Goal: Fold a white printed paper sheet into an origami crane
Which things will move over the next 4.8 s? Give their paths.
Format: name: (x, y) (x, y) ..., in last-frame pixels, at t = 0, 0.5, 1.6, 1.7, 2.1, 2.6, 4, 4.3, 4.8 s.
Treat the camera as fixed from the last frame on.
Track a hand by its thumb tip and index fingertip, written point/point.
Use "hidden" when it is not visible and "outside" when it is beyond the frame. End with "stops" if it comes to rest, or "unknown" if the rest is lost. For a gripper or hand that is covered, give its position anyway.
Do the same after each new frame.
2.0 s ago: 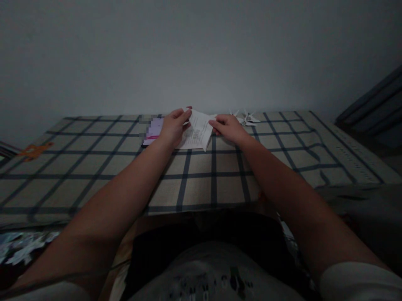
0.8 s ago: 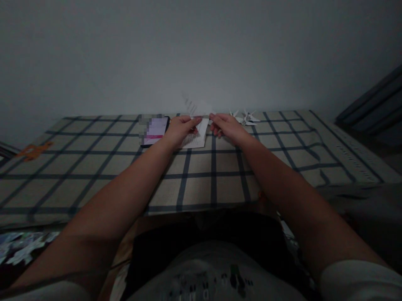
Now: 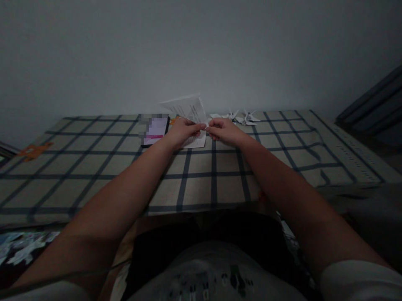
white printed paper folded into a triangle: (190, 110) (193, 109) (197, 112) (197, 113) (196, 113) (192, 112) (199, 113) (195, 107) (190, 102)
left hand: (208, 125)/(200, 133) (198, 112)/(192, 120) (203, 121)/(201, 129) (204, 121)/(202, 128) (205, 121)/(201, 126) (198, 118)/(196, 125) (199, 117)/(194, 123) (201, 117)/(195, 123) (203, 120)/(197, 125)
right hand: (206, 129)/(210, 134) (211, 125)/(213, 129) (204, 123)/(204, 123) (205, 123)/(205, 123) (206, 121)/(208, 123) (220, 113)/(221, 115) (210, 115)/(210, 120) (205, 126)/(207, 129) (206, 128)/(208, 131)

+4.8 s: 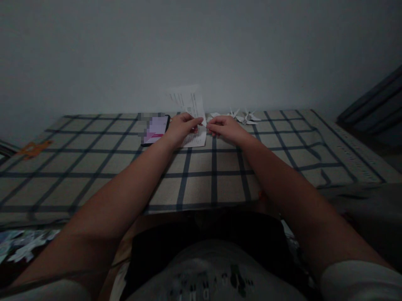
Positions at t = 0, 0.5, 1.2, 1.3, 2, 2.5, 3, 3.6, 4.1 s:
white printed paper folded into a triangle: (191, 101) (189, 101) (190, 105) (191, 106) (197, 143) (201, 133) (200, 93) (185, 98) (184, 101)
left hand: (203, 119)/(198, 124) (207, 125)/(203, 129) (206, 123)/(201, 127) (207, 123)/(202, 127) (203, 122)/(205, 122) (199, 116)/(201, 113) (201, 118)/(202, 123) (203, 118)/(198, 123) (205, 124)/(202, 128)
right hand: (206, 127)/(208, 130) (207, 126)/(209, 128) (206, 125)/(208, 122) (206, 124)/(208, 125) (206, 120)/(208, 127) (212, 110)/(215, 115) (210, 114)/(209, 114) (209, 119)/(208, 122) (206, 123)/(207, 126)

